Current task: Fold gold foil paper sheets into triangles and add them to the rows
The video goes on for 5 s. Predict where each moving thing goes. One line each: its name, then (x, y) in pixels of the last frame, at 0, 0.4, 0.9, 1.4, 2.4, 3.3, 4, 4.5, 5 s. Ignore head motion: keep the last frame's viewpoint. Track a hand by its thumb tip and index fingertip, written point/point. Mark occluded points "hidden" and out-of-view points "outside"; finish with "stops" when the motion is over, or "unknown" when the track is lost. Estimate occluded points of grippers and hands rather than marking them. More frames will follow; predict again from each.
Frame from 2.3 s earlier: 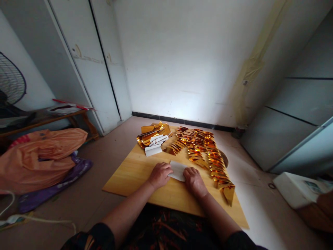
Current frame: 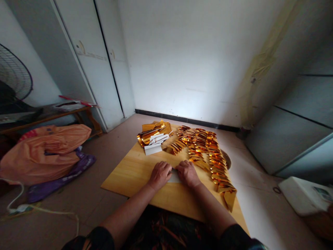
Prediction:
left hand: (170, 172)/(170, 172) (171, 172)/(173, 171) (170, 175)/(172, 176) (169, 177)/(174, 173) (170, 180)/(175, 174) (174, 181)/(175, 175) (173, 179)/(174, 179) (175, 175)/(175, 176) (176, 176)/(176, 172)
right hand: (178, 170)/(175, 171) (179, 174)/(175, 172) (182, 178)/(179, 177) (181, 182)/(179, 178) (179, 179)/(177, 171) (180, 179)/(179, 179) (181, 176)/(180, 178) (181, 175)/(181, 176) (181, 175)/(181, 175)

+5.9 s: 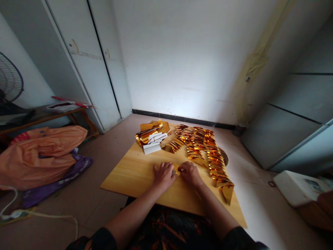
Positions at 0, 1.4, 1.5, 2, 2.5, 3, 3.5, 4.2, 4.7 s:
left hand: (174, 174)/(174, 171) (172, 177)/(172, 177) (172, 176)/(172, 177) (171, 174)/(172, 177) (168, 176)/(173, 177) (167, 179)/(172, 180) (168, 179)/(170, 181) (170, 182)/(174, 178) (172, 178)/(171, 179)
right hand: (183, 171)/(178, 171) (176, 179)/(174, 178) (175, 178)/(173, 177) (175, 178)/(173, 176) (176, 170)/(176, 173) (176, 171)/(176, 172) stops

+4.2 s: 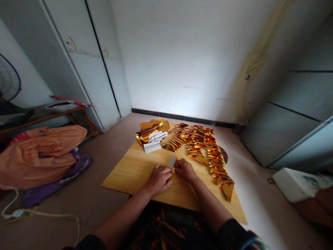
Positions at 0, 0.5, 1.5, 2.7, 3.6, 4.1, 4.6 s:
left hand: (171, 181)/(174, 176) (173, 176)/(172, 177) (166, 169)/(168, 172) (169, 170)/(168, 172) (168, 176)/(172, 173) (169, 175)/(173, 172) (172, 178)/(174, 170)

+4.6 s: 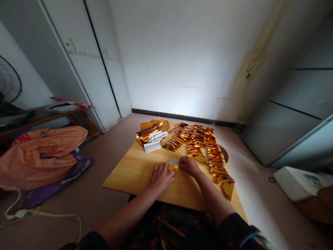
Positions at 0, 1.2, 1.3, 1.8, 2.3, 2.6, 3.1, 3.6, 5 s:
left hand: (173, 178)/(175, 170) (168, 168)/(168, 169) (167, 169)/(168, 169) (167, 170)/(167, 170) (169, 172)/(169, 170) (168, 173)/(168, 171) (168, 172)/(167, 171) (170, 173)/(168, 170) (168, 172)/(170, 166)
right hand: (181, 166)/(180, 165) (172, 173)/(172, 174) (171, 175)/(170, 177) (175, 175)/(172, 170) (172, 171)/(169, 174) (173, 171)/(170, 173) (172, 169)/(171, 170) (172, 170)/(172, 169) (172, 172)/(170, 171)

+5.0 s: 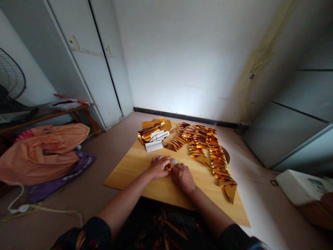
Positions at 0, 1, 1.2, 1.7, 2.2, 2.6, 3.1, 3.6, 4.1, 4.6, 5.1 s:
gold foil paper sheet with white back: (172, 165) (176, 162) (176, 163) (176, 162) (177, 162) (176, 161) (176, 161) (177, 161) (178, 161) (178, 161) (175, 160)
left hand: (169, 171)/(172, 166) (176, 166)/(173, 167) (175, 169)/(172, 166) (171, 163)/(172, 166) (171, 161)/(174, 161) (171, 160)/(175, 157) (171, 159)/(174, 157) (171, 159)/(174, 158) (171, 160)/(174, 161) stops
right hand: (173, 172)/(171, 171) (178, 167)/(179, 169) (179, 167)/(179, 168) (180, 166)/(179, 168) (183, 163)/(181, 162) (182, 161)/(182, 163) (183, 160)/(182, 162) (183, 160)/(182, 162) (185, 162)/(183, 162) (185, 162)/(183, 164) (181, 161)/(178, 162)

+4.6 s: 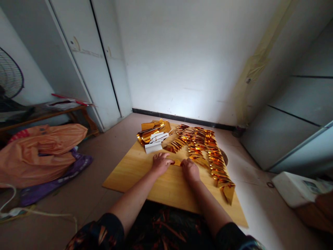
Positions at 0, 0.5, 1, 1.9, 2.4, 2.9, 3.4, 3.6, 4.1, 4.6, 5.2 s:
gold foil paper sheet with white back: (177, 162) (174, 162) (174, 161) (177, 162) (177, 163) (175, 160) (169, 160) (170, 159) (171, 161) (168, 164) (169, 163)
left hand: (169, 162)/(174, 163) (170, 162)/(173, 162) (169, 162)/(172, 162) (171, 162)/(173, 162) (168, 162)/(173, 162) (169, 162)/(172, 162) (165, 163)/(168, 159) (165, 164)/(168, 159) (165, 164)/(169, 163) stops
right hand: (184, 164)/(182, 166) (180, 163)/(177, 163) (172, 162)/(178, 160) (184, 167)/(182, 165) (185, 166)/(182, 165) (180, 160)/(178, 158) (171, 163)/(174, 161) (169, 163)/(174, 159) (175, 163)/(175, 162) (169, 164)/(174, 159) (172, 163)/(174, 160)

